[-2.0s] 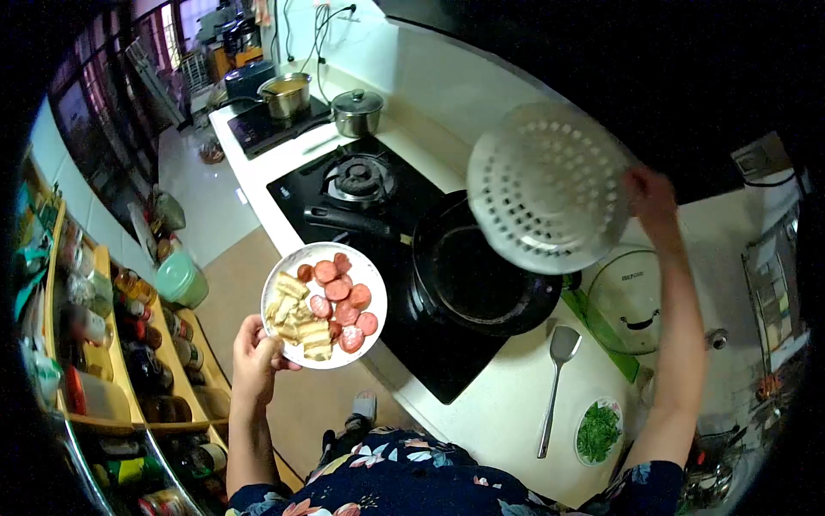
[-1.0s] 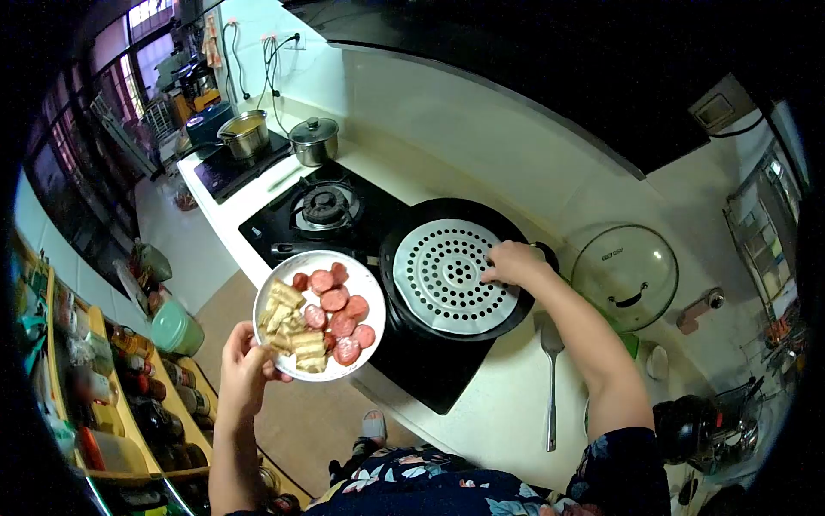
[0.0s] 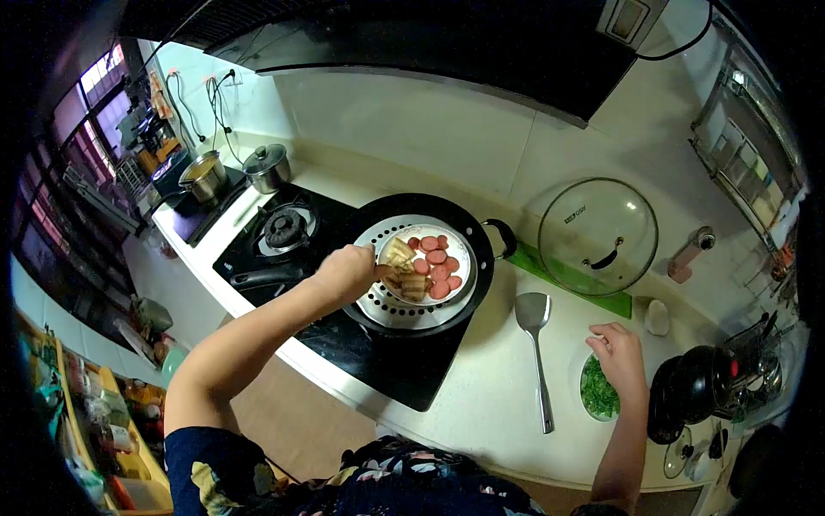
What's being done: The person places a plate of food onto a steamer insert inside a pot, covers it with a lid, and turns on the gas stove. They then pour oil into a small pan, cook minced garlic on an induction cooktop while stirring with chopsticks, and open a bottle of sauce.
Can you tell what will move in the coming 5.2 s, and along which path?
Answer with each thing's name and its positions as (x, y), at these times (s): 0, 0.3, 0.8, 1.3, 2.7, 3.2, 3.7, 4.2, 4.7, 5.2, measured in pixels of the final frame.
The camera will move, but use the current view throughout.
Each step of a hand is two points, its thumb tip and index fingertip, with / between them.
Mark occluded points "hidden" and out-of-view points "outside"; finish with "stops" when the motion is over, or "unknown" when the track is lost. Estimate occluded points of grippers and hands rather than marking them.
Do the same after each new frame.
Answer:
large glass lid with loop handle: (598, 237) (598, 237) (594, 235) (589, 222) (398, 262) stops
left hand: (385, 269)/(364, 263) (382, 412)/(367, 411) (323, 470)/(321, 472) (326, 474)/(325, 475) (301, 436)/(305, 440) (287, 405)/(292, 410) (230, 278)/(244, 261) (244, 255)/(247, 250) (246, 247)/(250, 239) (233, 248)/(247, 240)
right hand: (591, 342)/(595, 332) (602, 295)/(604, 286) (608, 244)/(601, 247) (616, 235)/(610, 247) (386, 231)/(401, 233) (459, 236)/(472, 222) (557, 395)/(557, 396) (526, 382)/(529, 384) (496, 377)/(502, 377) (485, 392)/(492, 390)

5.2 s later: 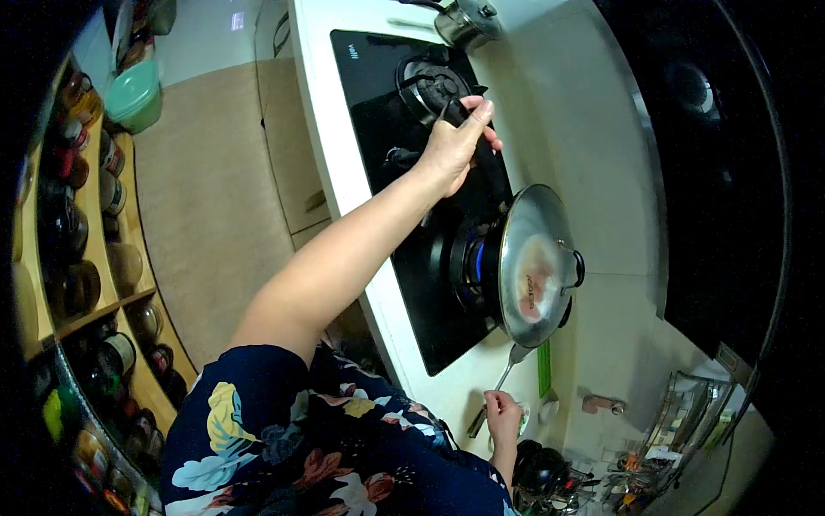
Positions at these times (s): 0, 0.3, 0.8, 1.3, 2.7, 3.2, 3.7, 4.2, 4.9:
left hand: (488, 102)/(487, 105) (424, 169)/(413, 159) (425, 232)/(430, 208) (422, 233)/(422, 214) (434, 212)/(443, 190) (389, 188)/(398, 174) (456, 429)/(472, 426) (469, 450)/(463, 439) (486, 511)/(489, 514)
right hand: (489, 395)/(489, 394) (479, 401)/(479, 402) (407, 401)/(413, 411) (403, 396)/(425, 408) (410, 387)/(414, 408) (474, 446)/(468, 440) (493, 466)/(483, 462) outside outside

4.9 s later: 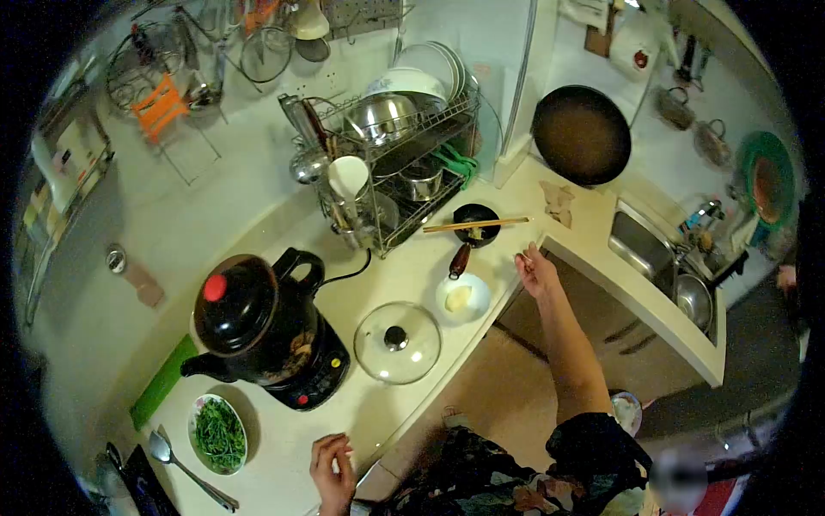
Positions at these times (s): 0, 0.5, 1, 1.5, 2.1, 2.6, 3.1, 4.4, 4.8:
pale fruit slice: (458, 298) (458, 298) (458, 298) hidden hidden hidden (465, 282) (553, 375) (423, 288)
left hand: (342, 452)/(348, 444) (425, 351)/(433, 335) (455, 309)/(449, 306) (447, 306)/(443, 308) (448, 303)/(444, 303) (456, 314)/(448, 300) (465, 302)/(465, 299) (536, 396)/(547, 347) (442, 302)/(432, 285)
right hand: (532, 243)/(524, 253) (516, 221)/(507, 230) (488, 286)/(488, 278) (478, 292)/(478, 281) (472, 297)/(474, 287) (481, 294)/(482, 285) (485, 282)/(484, 264) (519, 257)/(507, 261) (662, 372)/(636, 404)

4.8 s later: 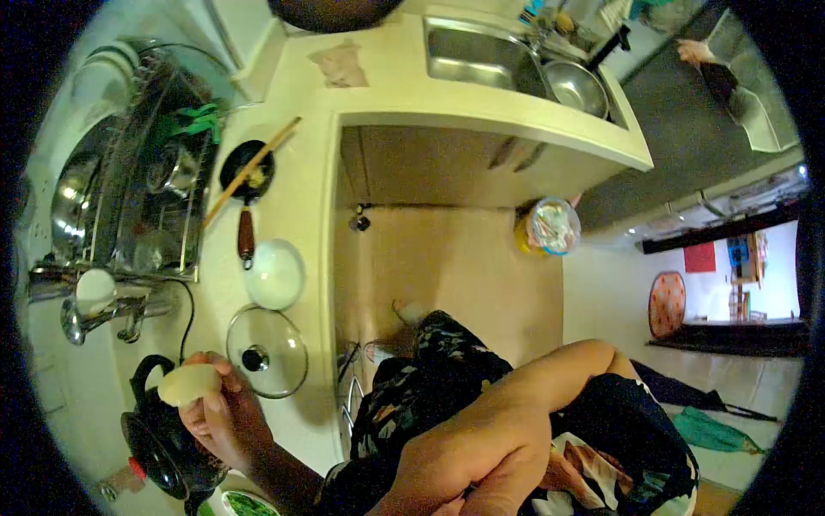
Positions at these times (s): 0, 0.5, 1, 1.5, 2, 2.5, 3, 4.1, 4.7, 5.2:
pale fruit slice: (190, 383) (424, 240) (397, 346) (363, 471) outside (302, 494) (275, 463) outside outside hidden
pair of wooden chopsticks: (251, 170) (251, 170) (251, 170) (251, 170) (251, 170) (251, 170) (242, 172) hidden outside outside
small black pan with wooden handle and minced garlic: (247, 170) (247, 170) (247, 170) (247, 170) (247, 170) (247, 170) (247, 170) (212, 194) outside outside
left hand: (209, 389)/(198, 362) (448, 250)/(421, 225) (723, 224)/(721, 192) (679, 483)/(685, 455) outside (301, 483)/(289, 490) (273, 449)/(263, 460) outside outside unknown
right hand: outside (679, 143)/(664, 142) (503, 114)/(507, 89) (407, 215)/(398, 207) (230, 224)/(239, 242) (249, 203)/(263, 208) (268, 137)/(261, 132) (289, 220)/(310, 217) outside outside

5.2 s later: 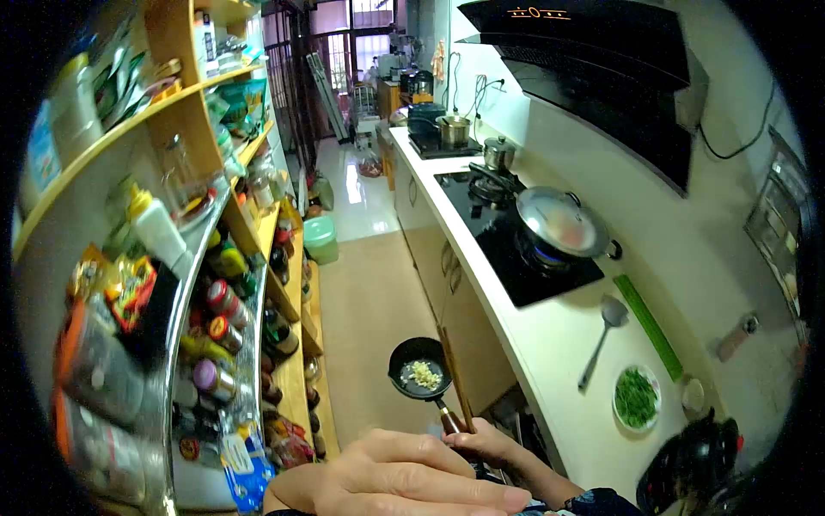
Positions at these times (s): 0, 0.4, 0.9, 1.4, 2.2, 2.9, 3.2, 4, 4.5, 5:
pair of wooden chopsticks: (456, 378) (437, 281) (417, 218) (400, 173) (383, 136) (448, 132) (444, 127) (420, 128) (372, 135) (457, 206)
small black pan with wooden handle and minced garlic: (420, 369) (416, 264) (398, 203) (381, 161) (383, 121) (392, 113) (401, 115) (425, 113) (436, 122) (439, 125)
steel saucepan of orange soup: (454, 130) (454, 130) (454, 130) (454, 130) (454, 130) (454, 130) (452, 124) (430, 110) (405, 120) (476, 183)
left hand: outside (470, 191)/(469, 166) (364, 101)/(364, 95) (346, 94)/(352, 93) (383, 130)/(391, 135) (381, 121)/(381, 122) (385, 122)/(385, 123) (407, 118)/(406, 119) (422, 126)/(421, 128) (425, 126)/(423, 129)
right hand: (445, 438)/(445, 439) (435, 306)/(437, 316) (398, 224)/(398, 232) (377, 171)/(377, 178) (379, 130)/(380, 136) (426, 122)/(425, 129) (422, 117)/(422, 121) (394, 115)/(397, 119) (368, 137)/(371, 143) (449, 210)/(438, 209)

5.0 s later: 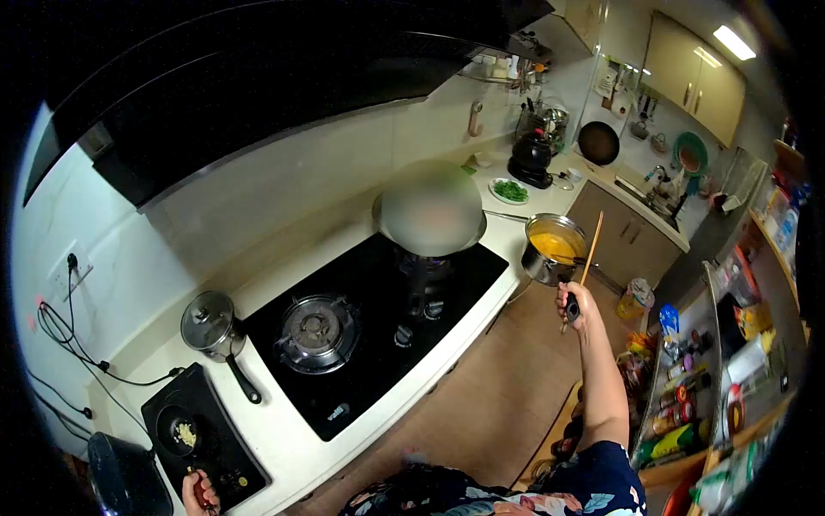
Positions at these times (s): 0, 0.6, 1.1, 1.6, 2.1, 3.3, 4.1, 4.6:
pair of wooden chopsticks: (590, 254) (515, 225) (535, 242) (568, 273) (185, 480) (171, 408) stops
small black pan with wooden handle and minced garlic: (179, 432) (179, 420) (162, 406) stops
steel saucepan of orange soup: (554, 249) (499, 215) (479, 226) (447, 242) (390, 272) stops
left hand: (193, 469)/(198, 473) (182, 458)/(194, 459) (176, 448)/(182, 451) (171, 458)/(175, 448) (165, 504)/(145, 489) (156, 499)/(154, 496) outside outside
right hand: (563, 283)/(568, 292) (514, 237)/(522, 244) (522, 220)/(515, 232) (544, 287)/(529, 301) outside/(220, 508) (208, 420)/(207, 415) (253, 457)/(256, 459) (232, 481)/(225, 473)

